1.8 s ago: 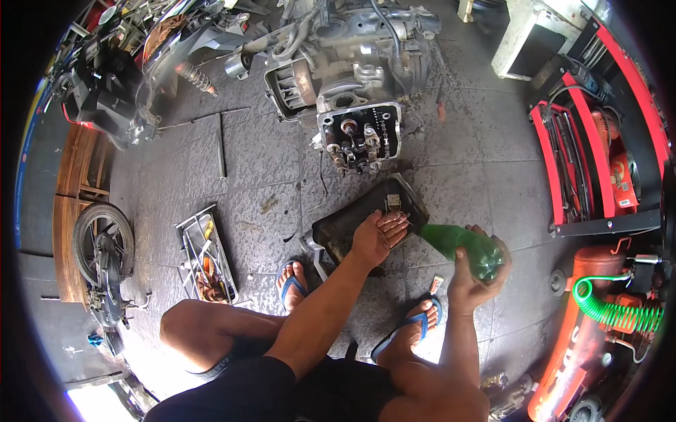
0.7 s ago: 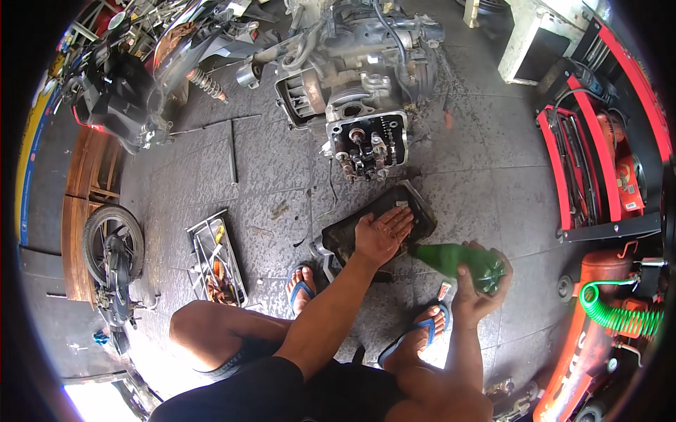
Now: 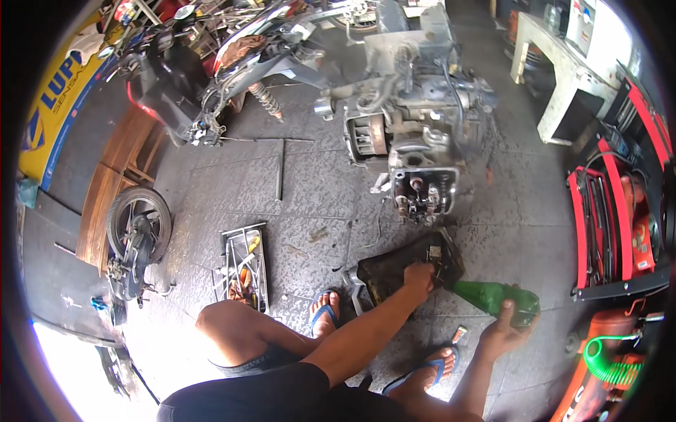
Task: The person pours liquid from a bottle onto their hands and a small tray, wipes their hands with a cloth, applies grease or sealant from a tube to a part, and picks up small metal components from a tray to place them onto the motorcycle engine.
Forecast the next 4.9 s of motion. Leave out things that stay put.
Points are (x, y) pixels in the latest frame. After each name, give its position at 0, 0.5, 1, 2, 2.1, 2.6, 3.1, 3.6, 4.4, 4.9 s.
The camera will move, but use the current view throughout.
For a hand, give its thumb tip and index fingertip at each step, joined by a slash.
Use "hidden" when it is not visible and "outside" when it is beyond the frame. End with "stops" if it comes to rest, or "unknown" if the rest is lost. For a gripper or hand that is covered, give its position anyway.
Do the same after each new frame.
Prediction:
green plastic bottle: (496, 299) (500, 296) (458, 293) (347, 277) (348, 278) (379, 272) (354, 266) (357, 262) (355, 265) (345, 277)
left hand: (426, 259)/(432, 268) (448, 264)/(448, 274) (450, 261)/(449, 271) (376, 262)/(374, 259) (374, 263)/(373, 260) (403, 262)/(401, 251) (379, 258)/(376, 248) (382, 252)/(377, 242) (379, 253)/(374, 243) (380, 269)/(375, 254)
right hand: (507, 300)/(528, 295) (516, 295)/(531, 291) (510, 279)/(499, 275) (448, 259)/(421, 245) (446, 259)/(419, 244) (433, 256)/(418, 249) (423, 251)/(404, 244) (434, 255)/(418, 251) (453, 257)/(423, 251) (437, 253)/(430, 258)

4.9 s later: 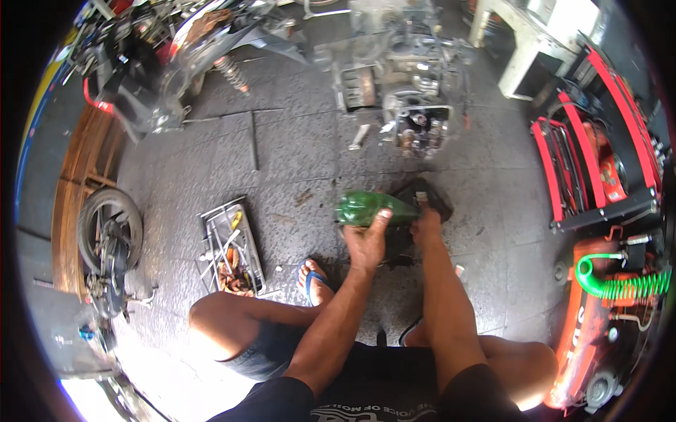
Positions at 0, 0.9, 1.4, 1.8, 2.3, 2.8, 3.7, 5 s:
green plastic bottle: (373, 209) (378, 215) (547, 222) (545, 244) stops
orange stained rag: (237, 281) (237, 281) (237, 281) (237, 281) (237, 281) (237, 281) (232, 289) (447, 210)
left hand: (386, 210)/(377, 198) (370, 210)/(373, 211) (404, 223)/(411, 232) (393, 219)/(415, 229) (429, 204)/(455, 221) (284, 220)/(289, 231) (228, 299)/(224, 303) (429, 189)/(424, 158)
right hand: (423, 200)/(416, 206) (424, 194)/(420, 205) (558, 211)/(566, 211) (560, 233)/(562, 235) (465, 207)/(460, 213) (408, 214)/(409, 214) (412, 207)/(410, 208) (412, 217)/(406, 180)

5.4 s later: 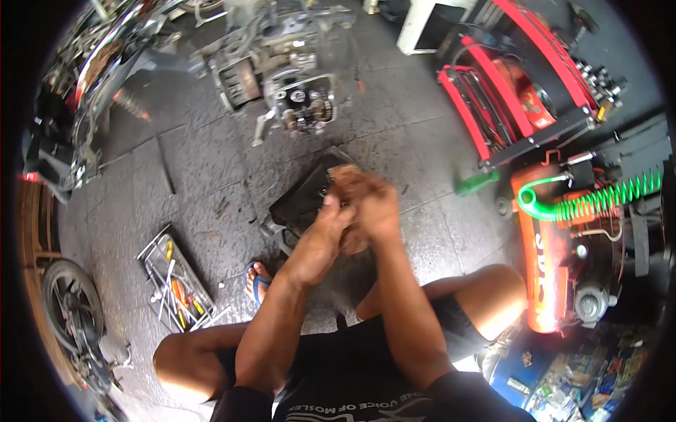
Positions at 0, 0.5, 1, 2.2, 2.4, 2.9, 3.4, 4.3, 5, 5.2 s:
orange stained rag: (350, 200) (335, 212) (354, 202) (325, 184) (352, 235) (364, 192) (391, 182) (171, 226) (184, 310) (184, 310)
left hand: (326, 191)/(368, 205) (322, 197)/(319, 188) (318, 198)/(361, 192) (328, 180)/(354, 178) (341, 197)/(378, 190) (364, 201)/(355, 187) (376, 191)/(396, 196) (152, 250)/(155, 234) (227, 287)/(223, 283) (222, 285)/(222, 283)
right hand: (349, 184)/(341, 172) (341, 213)/(335, 209) (350, 192)/(352, 177) (391, 197)/(337, 203) (402, 163)/(357, 146) (365, 226)/(363, 193) (394, 175)/(380, 170) (233, 226)/(236, 219) (354, 246)/(352, 247) (412, 224)/(416, 230)

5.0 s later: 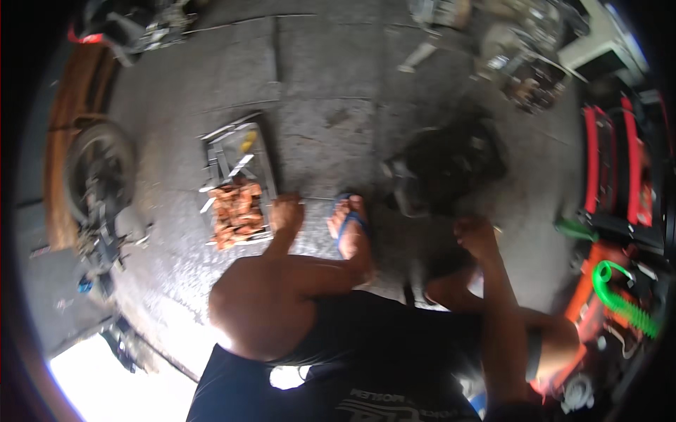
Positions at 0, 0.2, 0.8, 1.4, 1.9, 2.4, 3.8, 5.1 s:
small sealant tube: (496, 234) (496, 234) (508, 189) (554, 235) (539, 246) (539, 247) (560, 196) hidden
small white tube cap: hidden hidden (333, 133) (539, 223) (538, 249) (531, 242) (540, 176) hidden
left hand: (298, 203)/(295, 198) (295, 200)/(295, 198) (329, 145)/(331, 129) (508, 214)/(507, 197) (495, 235)/(516, 220) (508, 226)/(485, 227) (483, 195)/(469, 194) (290, 232)/(276, 226)
right hand: (460, 226)/(456, 226) (505, 228)/(505, 236) (513, 182)/(512, 187) (545, 240)/(550, 225) (534, 246)/(532, 240) (536, 248)/(534, 238) (549, 200)/(548, 193) (487, 196)/(482, 196)

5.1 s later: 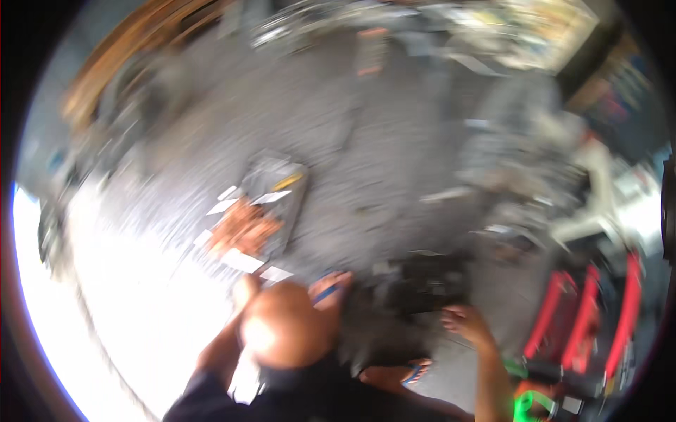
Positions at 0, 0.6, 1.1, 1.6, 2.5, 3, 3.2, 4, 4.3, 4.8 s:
orange stained rag: (243, 228) (250, 222) (301, 238) (251, 228) (261, 229) stops
small metal nut: hidden hidden hidden hidden hidden (446, 282) (480, 277) (495, 262) hidden hidden
left hand: (271, 276)/(261, 264) (246, 232)/(239, 224) (275, 240)/(281, 227) (225, 247)/(205, 228) (234, 326)/(229, 323) (280, 169)/(280, 163) (410, 291)/(384, 241) (432, 333)/(413, 298) (388, 361)/(403, 320) (382, 362)/(399, 318)
right hand: (446, 314)/(442, 313) (395, 325)/(396, 316) (290, 245)/(288, 246) (436, 300)/(437, 298) (408, 293)/(409, 292) (448, 280)/(448, 283) (480, 277)/(478, 282) (493, 265)/(503, 265) (426, 281)/(427, 277) (399, 284)/(398, 280)

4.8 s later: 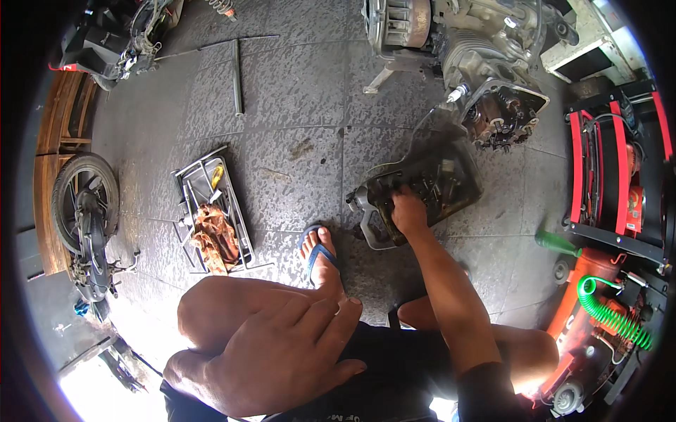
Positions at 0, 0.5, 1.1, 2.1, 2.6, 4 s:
small metal nut: hidden (428, 181) (474, 146) hidden hidden hidden
left hand: (355, 366)/(357, 305) (360, 370)/(363, 311) (360, 375)/(361, 319) (364, 379)/(370, 321) (366, 381)/(374, 323) (364, 385)/(372, 328)
right hand: (395, 203)/(393, 198) (427, 182)/(432, 180) (468, 149)/(479, 155) (437, 194)/(434, 189) (450, 203)/(449, 198) (504, 134)/(506, 132)

